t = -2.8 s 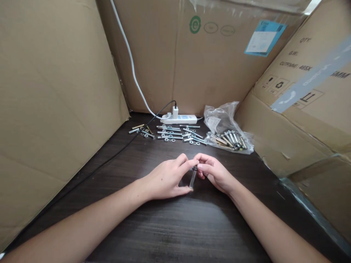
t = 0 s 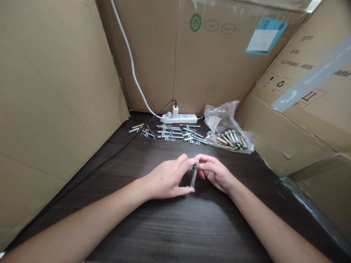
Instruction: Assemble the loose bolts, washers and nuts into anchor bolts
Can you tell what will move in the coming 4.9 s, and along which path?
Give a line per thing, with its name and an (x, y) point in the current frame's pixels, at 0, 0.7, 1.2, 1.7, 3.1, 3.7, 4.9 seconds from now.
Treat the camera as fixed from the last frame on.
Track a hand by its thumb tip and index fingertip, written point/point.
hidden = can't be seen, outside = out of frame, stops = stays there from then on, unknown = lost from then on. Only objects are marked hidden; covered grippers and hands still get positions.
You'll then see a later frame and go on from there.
assembled silver anchor bolt: (194, 177) (194, 177) (194, 177) (194, 177) (193, 176) (190, 172) (227, 140)
left hand: (191, 191)/(200, 163) (191, 191)/(200, 162) (191, 191)/(200, 162) (191, 191)/(200, 163) (192, 191)/(200, 162) (187, 181)/(196, 159) (183, 169)/(188, 155)
right hand: (198, 165)/(195, 166) (196, 166)/(196, 166) (197, 166)/(196, 166) (196, 166)/(196, 167) (196, 167)/(192, 166) (191, 167)/(191, 167) (227, 142)/(228, 143)

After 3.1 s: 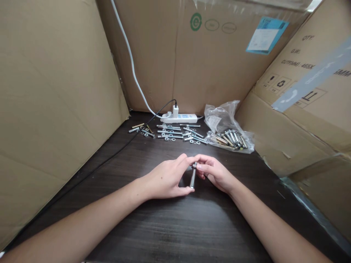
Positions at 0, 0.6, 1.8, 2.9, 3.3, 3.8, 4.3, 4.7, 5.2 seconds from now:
assembled silver anchor bolt: (193, 176) (190, 172) (227, 140) hidden hidden hidden hidden hidden hidden
silver anchor sleeve: (188, 138) (188, 138) (188, 138) (188, 138) (187, 139) (192, 139) (197, 141) (199, 140) (200, 144)
left hand: (192, 191)/(200, 161) (187, 181)/(196, 159) (183, 169)/(188, 155) (186, 140)/(185, 138) (185, 140)/(186, 139) (191, 141)/(192, 140) (193, 144)/(195, 142) (194, 141)/(193, 139) (198, 146)/(198, 143)
right hand: (196, 167)/(192, 166) (191, 167)/(191, 166) (227, 142)/(228, 143) (207, 143)/(205, 142) (207, 143)/(204, 141) (205, 143)/(203, 141) (201, 147)/(196, 141) (204, 144)/(200, 141) (204, 148)/(197, 143)

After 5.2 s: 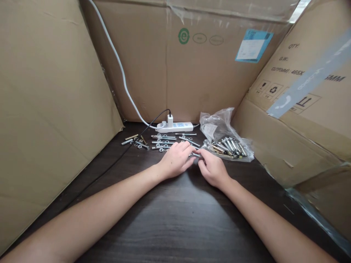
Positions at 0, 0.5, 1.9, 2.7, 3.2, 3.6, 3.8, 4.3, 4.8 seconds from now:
flat metal washer: hidden (189, 155) (196, 155) (196, 159) (198, 158) (198, 158) hidden hidden hidden
small spring washer: hidden hidden hidden hidden hidden (187, 161) (191, 156) (193, 156) (194, 156)
left hand: (194, 158)/(194, 154) (188, 159)/(191, 156) (194, 159)/(194, 156) (196, 164)/(200, 158) (188, 163)/(188, 160) (188, 162)/(188, 161) (191, 156)/(189, 158) (191, 157)/(192, 159) (192, 159)/(194, 160)
right hand: (201, 160)/(193, 155) (200, 162)/(193, 158) (197, 157)/(197, 160) (197, 161)/(193, 160) (198, 160)/(195, 162) (198, 159)/(196, 161) (197, 162)/(194, 163) (197, 159)/(195, 161) (196, 160)/(193, 160)

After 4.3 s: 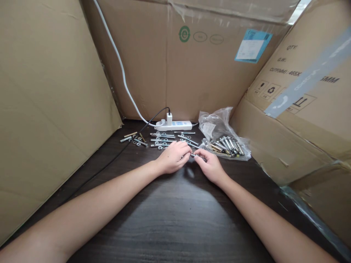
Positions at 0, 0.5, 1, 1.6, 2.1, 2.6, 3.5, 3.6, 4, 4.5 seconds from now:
small hex nut: hidden hidden (182, 158) (192, 155) stops
left hand: (189, 154)/(190, 157) (190, 156)/(192, 157) (182, 160)/(182, 158) (191, 159)/(192, 156) (193, 160)/(194, 156) (192, 159)/(195, 154) (191, 158)/(193, 155) (193, 158)/(190, 159) (190, 161)/(194, 156) (190, 162)/(194, 157)

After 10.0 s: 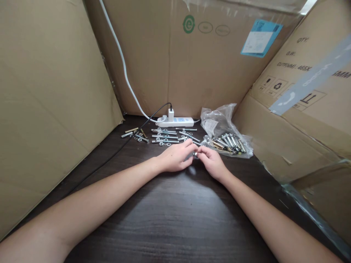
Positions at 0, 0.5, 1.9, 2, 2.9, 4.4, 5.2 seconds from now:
long silver threaded bolt: (198, 156) (198, 155) (199, 156) (199, 156) (198, 157) (231, 144) hidden
left hand: (192, 159)/(196, 154) (195, 158)/(195, 156) (189, 157)/(197, 151) (188, 157)/(196, 149) (196, 159)/(195, 157) (186, 152)/(192, 150) (152, 144)/(156, 141)
right hand: (198, 154)/(197, 158) (198, 154)/(197, 157) (199, 152)/(198, 154) (198, 152)/(198, 154) (198, 152)/(198, 155) (227, 143)/(227, 142) (178, 143)/(176, 141)

